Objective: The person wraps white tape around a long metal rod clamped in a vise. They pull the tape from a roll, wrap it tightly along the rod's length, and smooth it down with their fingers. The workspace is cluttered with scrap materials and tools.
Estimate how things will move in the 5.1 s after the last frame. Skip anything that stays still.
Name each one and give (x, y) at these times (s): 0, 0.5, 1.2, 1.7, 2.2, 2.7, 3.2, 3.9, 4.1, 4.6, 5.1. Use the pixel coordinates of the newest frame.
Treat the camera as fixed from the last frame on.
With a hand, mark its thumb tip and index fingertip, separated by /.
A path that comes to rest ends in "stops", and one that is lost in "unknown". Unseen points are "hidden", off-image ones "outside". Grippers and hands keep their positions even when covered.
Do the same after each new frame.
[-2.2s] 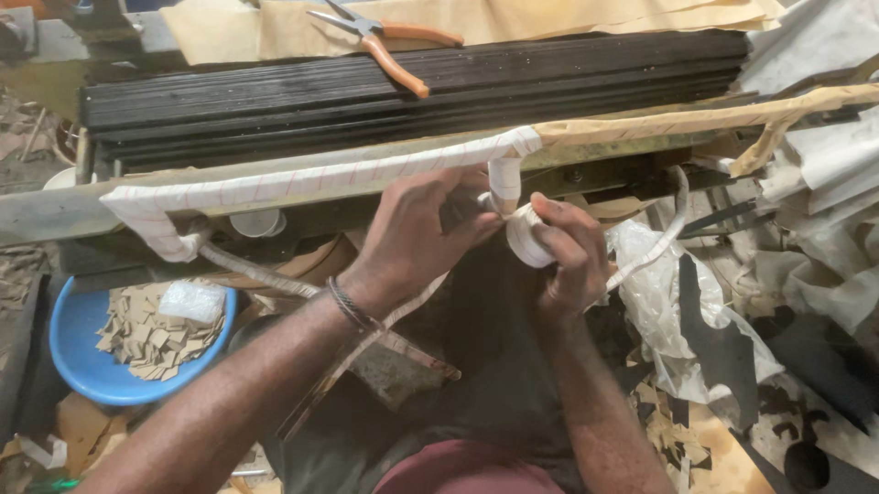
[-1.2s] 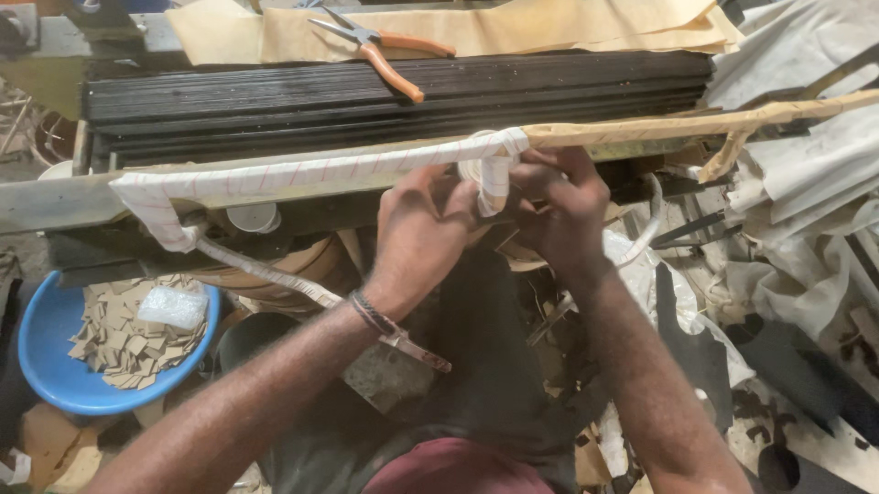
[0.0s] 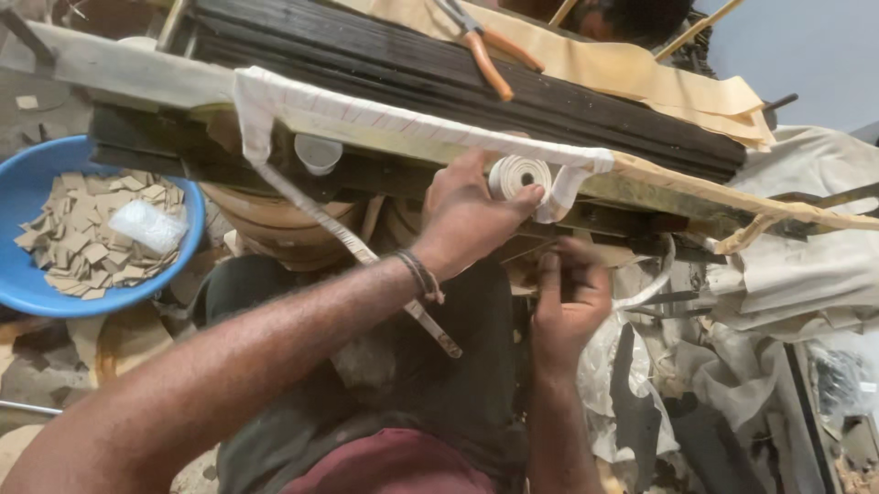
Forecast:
roll of white tape: (522, 178) (513, 201) (528, 262) (536, 296) (583, 236) (567, 194) (532, 180) (518, 201) (532, 206) (585, 221) (591, 184)
left hand: (538, 191)/(501, 162) (527, 211)/(500, 186) (532, 224)/(543, 187) (525, 234)/(551, 204) (537, 225)/(547, 198) (537, 182)/(534, 189) (550, 187)/(533, 147) (522, 181)/(531, 186) (525, 196)/(534, 191) (550, 224)/(548, 189) (540, 164)/(543, 176)
right hand: (548, 251)/(559, 235) (537, 220)/(510, 209) (547, 245)/(522, 243) (555, 279)/(521, 289) (593, 210)/(600, 213) (577, 170)/(594, 180) (573, 203)/(573, 183) (541, 229)/(524, 233) (542, 218)/(531, 213) (596, 215)/(575, 213) (592, 174)/(615, 177)

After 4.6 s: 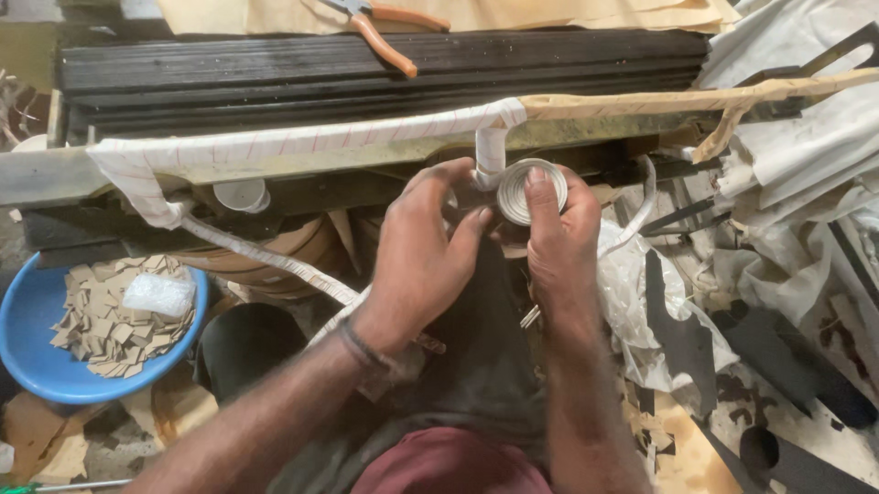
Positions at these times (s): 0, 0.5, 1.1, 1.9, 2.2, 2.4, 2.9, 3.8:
roll of white tape: (530, 191) (531, 147) (477, 110) (458, 177) (463, 193) (467, 200) (544, 193) (526, 136)
left hand: (485, 210)/(472, 173) (462, 147)/(473, 157) (474, 137)/(469, 156) (456, 167)/(470, 166) (451, 176)/(466, 180) (477, 201)/(492, 189) (495, 188)/(485, 163) (477, 153)/(491, 111)
right hand: (538, 181)/(519, 184) (527, 137)/(556, 131) (520, 148)/(524, 135) (506, 214)/(520, 187) (467, 227)/(475, 179) (459, 218)/(484, 186) (501, 217)/(540, 189) (563, 123)/(552, 107)

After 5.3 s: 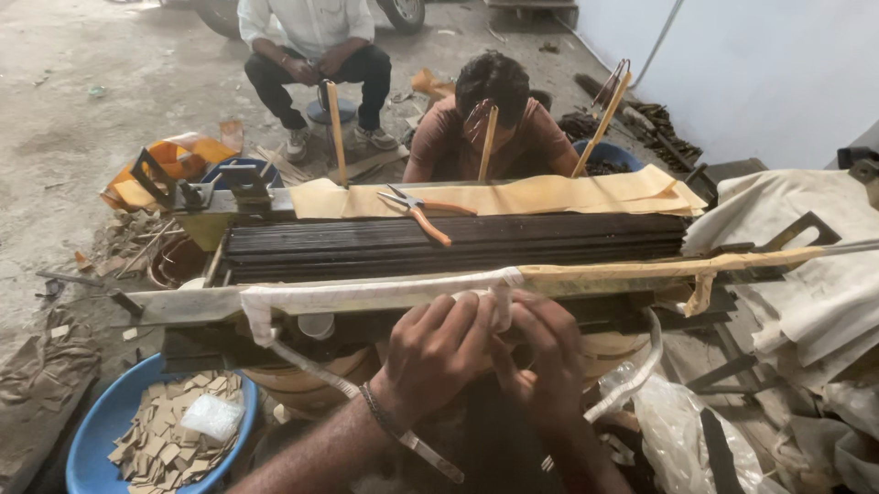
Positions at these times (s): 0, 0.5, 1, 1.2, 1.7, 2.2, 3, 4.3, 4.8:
roll of white tape: (492, 307) (520, 296) (537, 286) (521, 267) (498, 269) (484, 299) (535, 267) (547, 236) (534, 253)
left hand: (487, 333)/(485, 301) (526, 320)/(528, 312) (490, 305)/(497, 278) (476, 302)/(498, 267) (475, 281)/(480, 258) (470, 309)/(474, 288) (513, 286)/(493, 259) (549, 240)/(525, 231) (540, 249)/(503, 253)
right hand: (491, 337)/(522, 308) (500, 309)/(532, 300) (553, 301)/(555, 276) (554, 275)/(535, 267) (518, 261)/(506, 270) (502, 311)/(509, 285) (535, 288)/(519, 268) (545, 259)/(552, 227) (601, 288)/(592, 287)

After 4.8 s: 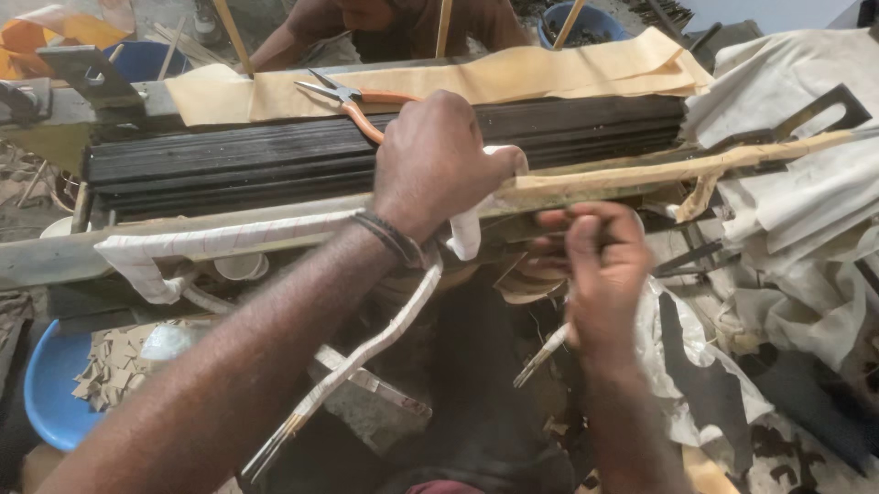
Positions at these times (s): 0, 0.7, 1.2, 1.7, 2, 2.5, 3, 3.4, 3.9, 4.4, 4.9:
roll of white tape: (503, 161) (499, 221) (493, 247) (490, 245) (510, 187) (514, 171) (517, 158) (503, 220) (500, 225) (519, 233) (525, 194)
left hand: (510, 155)/(463, 162) (473, 185)/(473, 185) (453, 194)/(465, 198) (521, 297)/(461, 282) (526, 190)/(488, 196) (527, 125)/(482, 120) (530, 93)/(494, 132) (481, 204)/(482, 196) (482, 201)/(482, 200) (559, 285)/(502, 263) (556, 107)/(507, 133)
right hand: (585, 204)/(573, 202) (522, 211)/(492, 214) (510, 234)/(493, 267) (519, 264)/(465, 244) (539, 248)/(490, 230) (560, 154)/(515, 128) (530, 159)/(511, 121) (520, 211)/(506, 198) (510, 203)/(493, 223) (537, 248)/(502, 223) (563, 181)/(527, 166)

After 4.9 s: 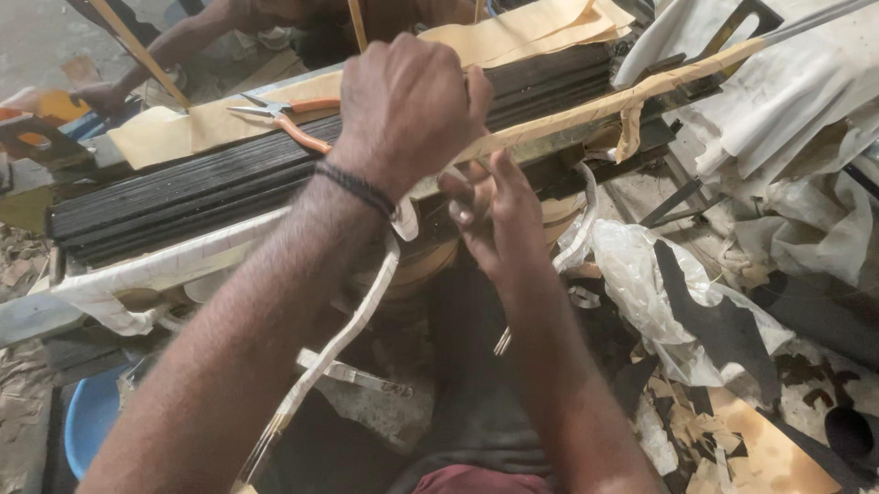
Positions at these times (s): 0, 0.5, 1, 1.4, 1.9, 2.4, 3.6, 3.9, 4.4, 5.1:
roll of white tape: (462, 165) (463, 131) (467, 188) (466, 196) (474, 189) hidden (501, 199) (497, 189) (500, 164) (504, 134)
left hand: (472, 75)/(435, 112) (470, 48)/(438, 86) (437, 170)/(436, 167) (429, 170)/(436, 169) (504, 221)/(452, 205) (490, 78)/(452, 95) (466, 162)/(476, 157) (537, 219)/(466, 212) (499, 69)/(454, 87) (501, 81)/(469, 111)
right hand: (501, 145)/(468, 140) (477, 146)/(471, 110) (492, 192)/(483, 165) (467, 179)/(465, 202) (502, 197)/(440, 179) (519, 134)/(485, 115) (502, 192)/(495, 202) (508, 186)/(478, 181) (544, 147)/(501, 137) (520, 160)/(520, 133)

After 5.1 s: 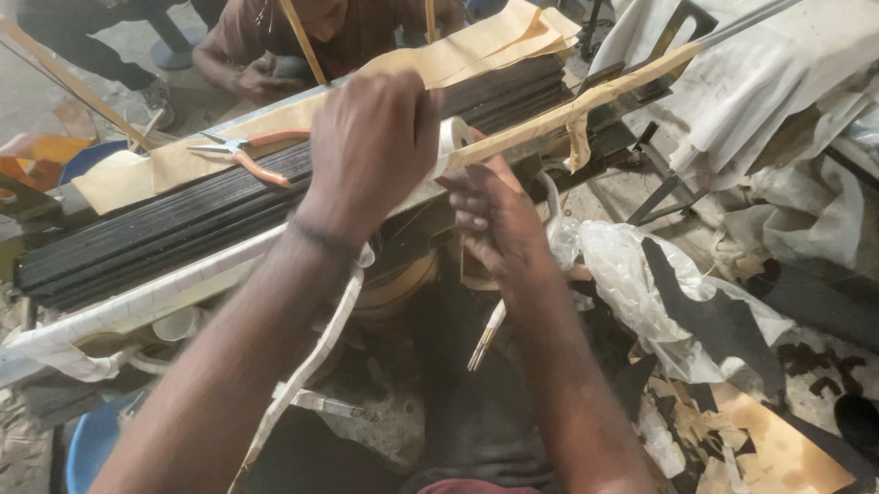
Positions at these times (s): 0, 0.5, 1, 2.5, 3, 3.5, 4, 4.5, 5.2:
roll of white tape: (448, 141) (460, 191) (466, 189) (466, 76) (447, 120) (484, 176) (495, 95) (482, 106) (466, 119)
left hand: (432, 91)/(408, 122) (431, 174)/(428, 172) (431, 175)/(427, 168) (450, 124)/(408, 64) (464, 136)/(442, 139) (461, 118)/(436, 152) (453, 183)/(450, 161) (464, 133)/(451, 115) (487, 130)/(458, 136)
right hand: (468, 164)/(469, 138) (466, 170)/(454, 191) (476, 162)/(446, 185) (462, 84)/(503, 88) (478, 186)/(505, 153) (465, 185)/(485, 174) (479, 81)/(492, 78) (459, 70)/(484, 59) (547, 139)/(556, 114)

